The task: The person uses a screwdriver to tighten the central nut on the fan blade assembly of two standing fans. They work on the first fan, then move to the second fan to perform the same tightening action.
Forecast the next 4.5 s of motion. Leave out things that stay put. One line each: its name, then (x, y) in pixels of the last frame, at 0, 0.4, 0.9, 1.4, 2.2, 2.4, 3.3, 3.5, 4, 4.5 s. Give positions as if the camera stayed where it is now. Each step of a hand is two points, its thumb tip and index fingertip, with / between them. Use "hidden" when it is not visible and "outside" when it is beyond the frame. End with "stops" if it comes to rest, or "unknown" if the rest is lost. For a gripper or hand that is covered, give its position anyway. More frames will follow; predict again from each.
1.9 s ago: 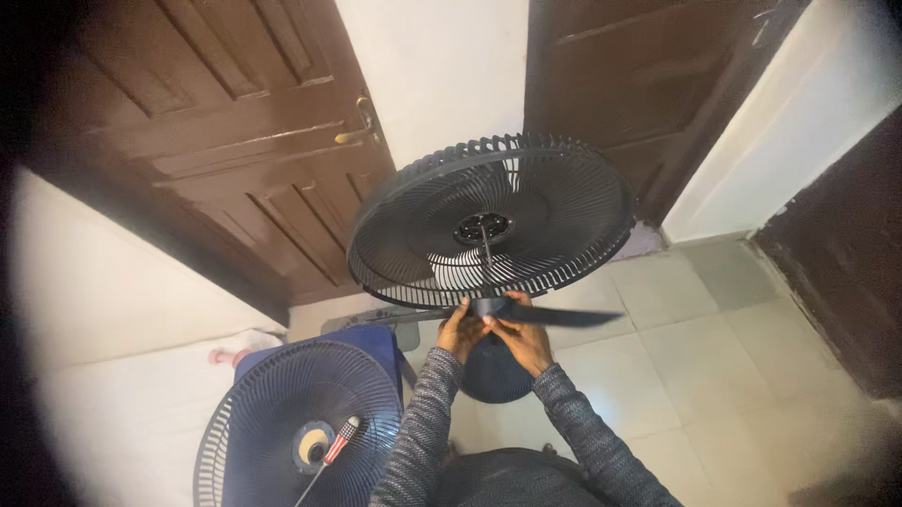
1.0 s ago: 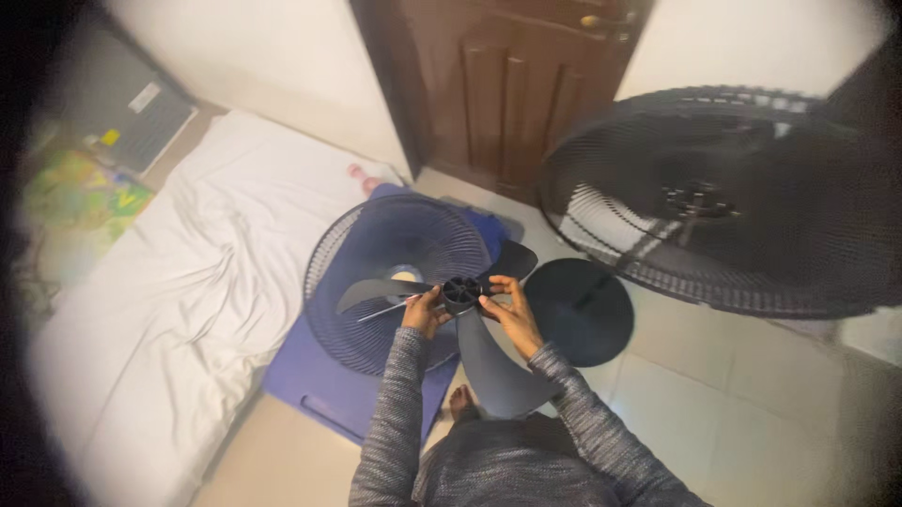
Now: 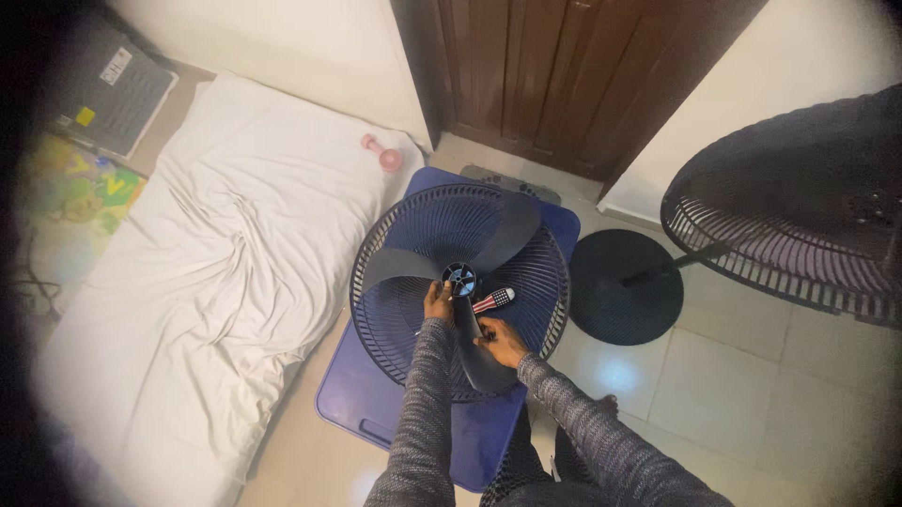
screwdriver with stars-and-stripes handle: (479, 306) (478, 310) (482, 311) (527, 289) (638, 291) (703, 301) (876, 292) stops
left hand: (449, 274)/(450, 272) (444, 274)/(443, 270) (444, 275)/(433, 272) (464, 299)/(441, 285) (599, 238)/(599, 233) (701, 227)/(706, 218) (857, 214)/(849, 193) (864, 214)/(857, 192) (874, 219)/(867, 196) (877, 213)/(864, 195)
right hand: (473, 341)/(476, 329) (488, 318)/(482, 303) (496, 305)/(488, 299) (543, 284)/(535, 278) (643, 315)/(653, 296) (697, 329)/(698, 315) (868, 317)/(859, 299) stops

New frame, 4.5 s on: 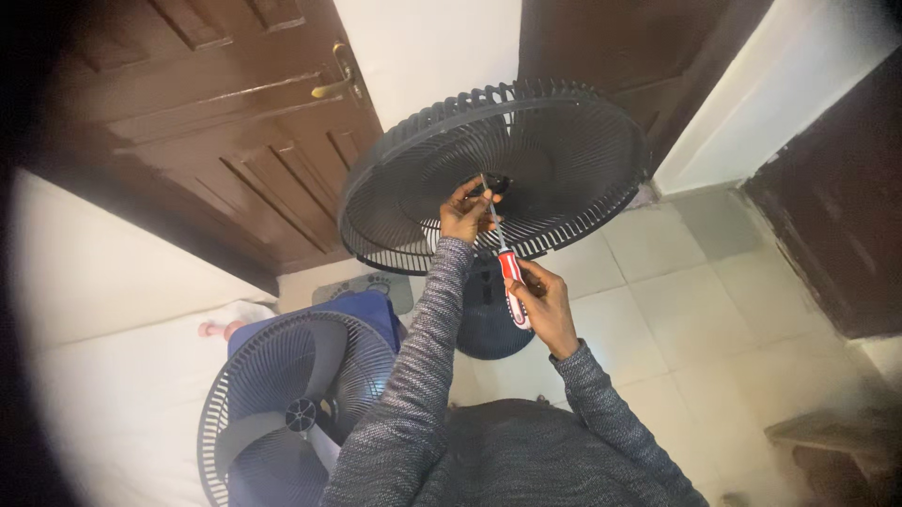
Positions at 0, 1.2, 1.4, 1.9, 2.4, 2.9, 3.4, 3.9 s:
screwdriver with stars-and-stripes handle: (506, 256) (503, 246) stops
right hand: (507, 282)/(509, 262) (525, 262)/(491, 257) (521, 259)/(498, 258) (521, 258)/(502, 259) (523, 258)/(497, 255) (511, 268)/(497, 257) (529, 260)/(502, 257) (527, 267)/(505, 261)

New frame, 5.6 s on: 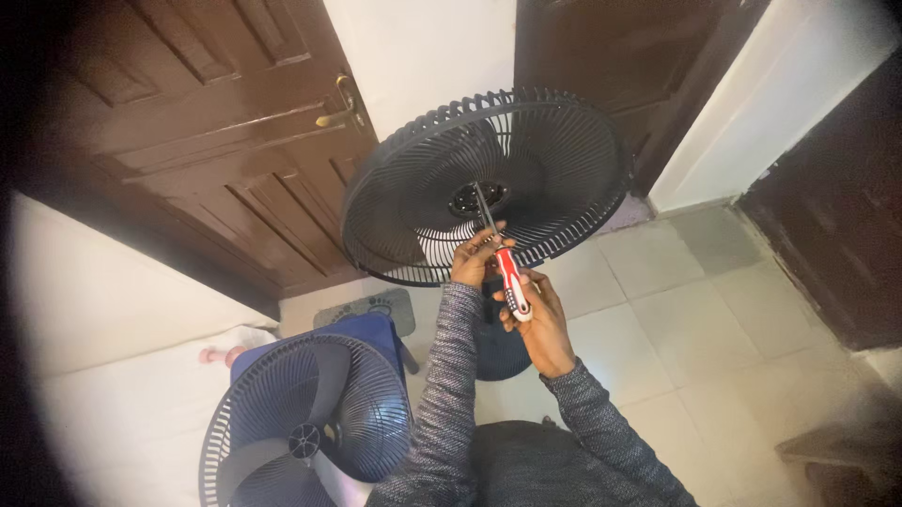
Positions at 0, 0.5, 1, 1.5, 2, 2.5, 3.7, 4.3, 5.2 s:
left hand: (497, 239)/(503, 226) (485, 207)/(474, 184) (481, 210)/(473, 186) (481, 211)/(471, 186) (480, 214)/(471, 185) (484, 208)/(472, 183) stops

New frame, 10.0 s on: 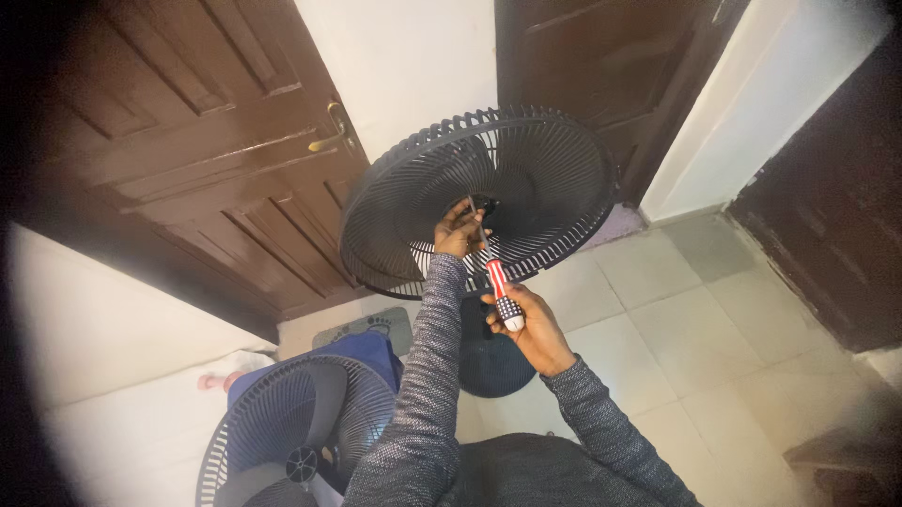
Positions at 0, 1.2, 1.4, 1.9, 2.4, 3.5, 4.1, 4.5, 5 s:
screwdriver with stars-and-stripes handle: (493, 265) (515, 276) stops
left hand: (478, 216)/(469, 202) (489, 226)/(476, 206) (501, 230)/(495, 212) (503, 234)/(492, 214) (503, 234)/(487, 212) (505, 237)/(485, 215) (500, 237)/(487, 216) (503, 241)/(488, 220) (502, 240)/(501, 226)
right hand: (513, 286)/(498, 290) (537, 298)/(512, 299) (541, 298)/(518, 297) (538, 291)/(517, 291) (535, 285)/(520, 292) (534, 291)/(526, 281) (544, 291)/(521, 286) (522, 297)/(529, 276) (541, 293)/(519, 286)

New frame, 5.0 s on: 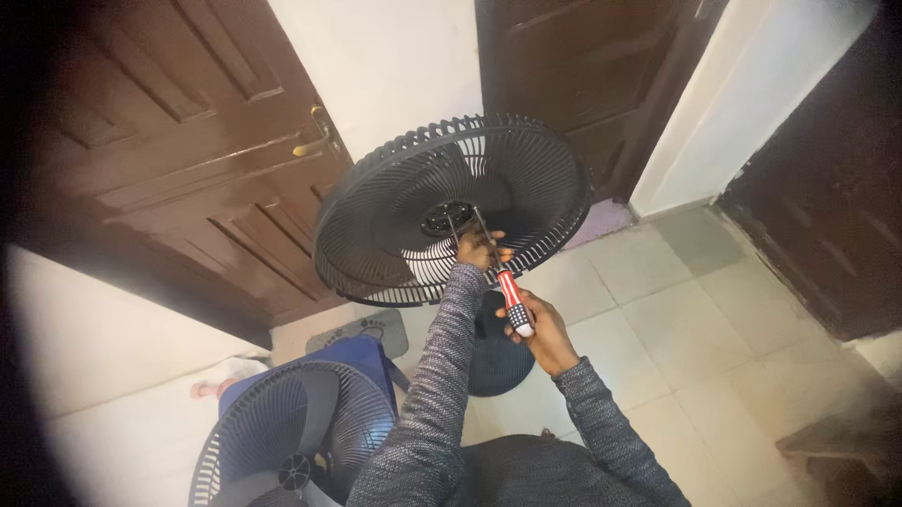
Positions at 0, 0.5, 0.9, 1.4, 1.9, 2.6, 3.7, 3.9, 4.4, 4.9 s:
left hand: (490, 243)/(489, 228) (491, 242)/(483, 223) (491, 241)/(485, 225) (493, 241)/(488, 226) (491, 240)/(487, 225) (491, 242)/(491, 232) (487, 244)/(488, 227) (487, 243)/(477, 223) (486, 242)/(471, 215) (487, 245)/(469, 216)
right hand: (529, 296)/(508, 289) (510, 299)/(521, 282) (526, 292)/(511, 289) (526, 291)/(514, 291) (516, 297)/(517, 282) (512, 302)/(517, 285) (509, 302)/(513, 282) (507, 301)/(513, 283) (502, 312)/(512, 286) (513, 301)/(512, 290)

